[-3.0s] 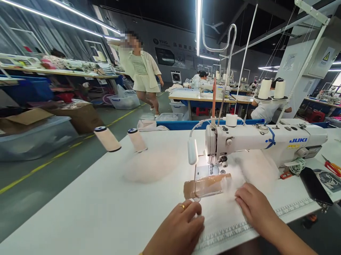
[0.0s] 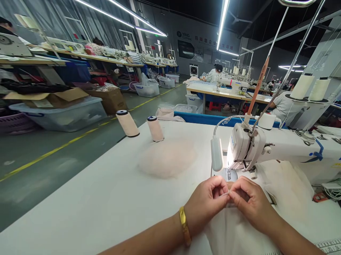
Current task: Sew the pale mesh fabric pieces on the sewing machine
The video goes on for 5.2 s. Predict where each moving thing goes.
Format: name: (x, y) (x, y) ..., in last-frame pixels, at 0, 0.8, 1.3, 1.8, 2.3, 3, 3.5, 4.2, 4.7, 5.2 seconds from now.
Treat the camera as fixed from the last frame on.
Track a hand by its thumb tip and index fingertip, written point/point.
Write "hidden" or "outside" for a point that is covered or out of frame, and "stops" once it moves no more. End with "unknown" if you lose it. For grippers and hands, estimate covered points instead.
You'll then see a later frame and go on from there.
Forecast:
sheer pale mesh fabric piece: (229, 221) (229, 222) (231, 218) (233, 217) (233, 212) (234, 209) (231, 201) (235, 184) (239, 181) (230, 199)
left hand: (233, 196)/(225, 197) (232, 197)/(223, 200) (228, 192)/(226, 197) (229, 192)/(227, 202) (229, 195)/(228, 198) (228, 192)/(228, 194) (232, 233)/(224, 210) (222, 189)/(224, 190) (229, 189)/(227, 192) (230, 204)/(228, 213)
right hand: (231, 192)/(232, 201) (232, 192)/(234, 201) (234, 186)/(234, 192) (236, 185)/(235, 190) (237, 186)/(230, 189) (238, 182)/(230, 180) (235, 197)/(232, 193) (242, 180)/(238, 188) (246, 179)/(240, 185) (230, 214)/(232, 211)

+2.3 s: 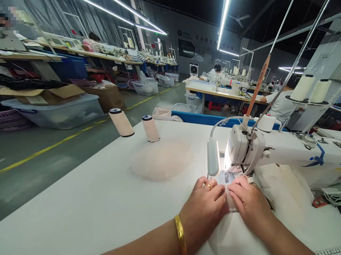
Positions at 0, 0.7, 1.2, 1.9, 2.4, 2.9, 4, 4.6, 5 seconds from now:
sheer pale mesh fabric piece: (230, 218) (231, 214) (229, 206) (233, 188) (236, 185) (227, 205) (231, 193) (227, 198) (229, 193)
left hand: (227, 200)/(225, 203) (225, 197)/(225, 198) (229, 240)/(221, 216) (219, 193)/(221, 195) (226, 193)/(225, 196) (227, 210)/(224, 219) (220, 190)/(222, 199) (217, 201)/(222, 209) (221, 199)/(223, 203)
right hand: (235, 190)/(227, 193) (236, 186)/(227, 184) (232, 202)/(229, 197) (240, 184)/(236, 193) (244, 184)/(238, 190) (227, 221)/(229, 218) (237, 199)/(233, 205) (234, 205)/(234, 210) (234, 200)/(231, 206)

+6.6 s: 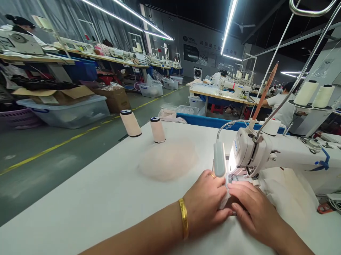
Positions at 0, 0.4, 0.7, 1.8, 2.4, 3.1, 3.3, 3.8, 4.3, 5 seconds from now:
sheer pale mesh fabric piece: (227, 198) (231, 203) (232, 207) (234, 200) (233, 198) (234, 192) (235, 192) (231, 197) (231, 195) (232, 186)
left hand: (230, 212)/(218, 206) (223, 196)/(221, 208) (230, 205)/(227, 212) (229, 200)/(229, 208) (227, 209)/(224, 210) (226, 189)/(227, 200) (227, 191)/(229, 201) (227, 209)/(227, 221) (223, 201)/(227, 208) (224, 188)/(227, 195)
right hand: (237, 204)/(227, 196) (247, 203)/(245, 213) (246, 205)/(239, 210) (248, 198)/(237, 200) (243, 207)/(235, 208) (239, 192)/(229, 195) (237, 194)/(232, 201) (237, 203)/(238, 217) (239, 199)/(237, 210) (239, 191)/(231, 188)

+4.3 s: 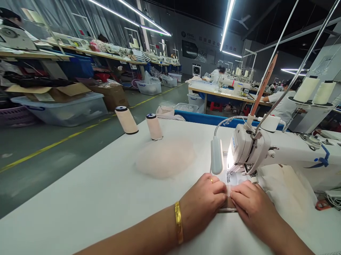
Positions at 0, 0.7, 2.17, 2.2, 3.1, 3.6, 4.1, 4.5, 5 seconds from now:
sheer pale mesh fabric piece: (229, 193) (230, 183) (221, 201) (223, 201) (227, 205) (226, 205) (225, 205) (227, 206) (243, 249)
left hand: (221, 198)/(224, 205) (222, 185)/(224, 193) (212, 186)/(212, 196) (212, 186)/(214, 196) (219, 189)/(229, 195) (221, 187)/(226, 197) (219, 188)/(224, 197) (220, 189)/(224, 198) (238, 232)/(233, 239)
right hand: (237, 197)/(235, 207) (237, 189)/(229, 185) (228, 207)/(230, 197) (228, 203)/(230, 191) (232, 195)/(233, 209) (232, 195)/(233, 208) (232, 200)/(226, 197) (232, 196)/(230, 201) (241, 229)/(244, 231)

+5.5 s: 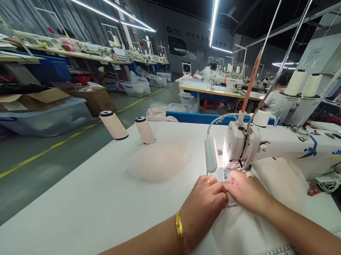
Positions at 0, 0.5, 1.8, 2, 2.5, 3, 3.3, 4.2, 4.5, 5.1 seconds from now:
sheer pale mesh fabric piece: (232, 216) (228, 211) (230, 189) (233, 180) (227, 198) (228, 192) (228, 191) (227, 185) (230, 181) (226, 191)
left hand: (224, 195)/(223, 207) (224, 194)/(227, 196) (214, 199)/(227, 190) (221, 187)/(223, 191) (220, 198)/(226, 206) (220, 192)/(224, 197) (221, 191)/(223, 198) (220, 179)/(221, 185) (223, 184)/(220, 174) (220, 201)/(221, 201)
right hand: (231, 187)/(235, 190) (234, 190)/(225, 194) (235, 194)/(236, 202) (238, 181)/(239, 191) (230, 213)/(237, 209) (231, 203)/(231, 201) (231, 202)/(230, 200) (232, 191)/(228, 190) (238, 184)/(237, 178) (236, 194)/(223, 186)

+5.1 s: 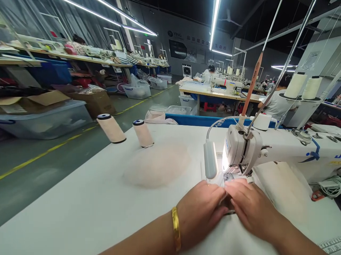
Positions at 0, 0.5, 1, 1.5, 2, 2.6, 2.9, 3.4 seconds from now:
sheer pale mesh fabric piece: (226, 197) (227, 196) (227, 196) (227, 193) (227, 184) (223, 183) (207, 209) outside
left hand: (220, 207)/(221, 208) (222, 202)/(220, 208) (224, 207)/(224, 213) (221, 200)/(222, 210) (220, 192)/(221, 198) (216, 185)/(218, 190) (195, 224)/(199, 222) outside
right hand: (237, 200)/(223, 192) (238, 199)/(230, 204) (240, 197)/(230, 202) (239, 195)/(227, 197) (237, 190)/(226, 186) (236, 193)/(222, 188) (213, 219)/(208, 184) outside/(180, 248)

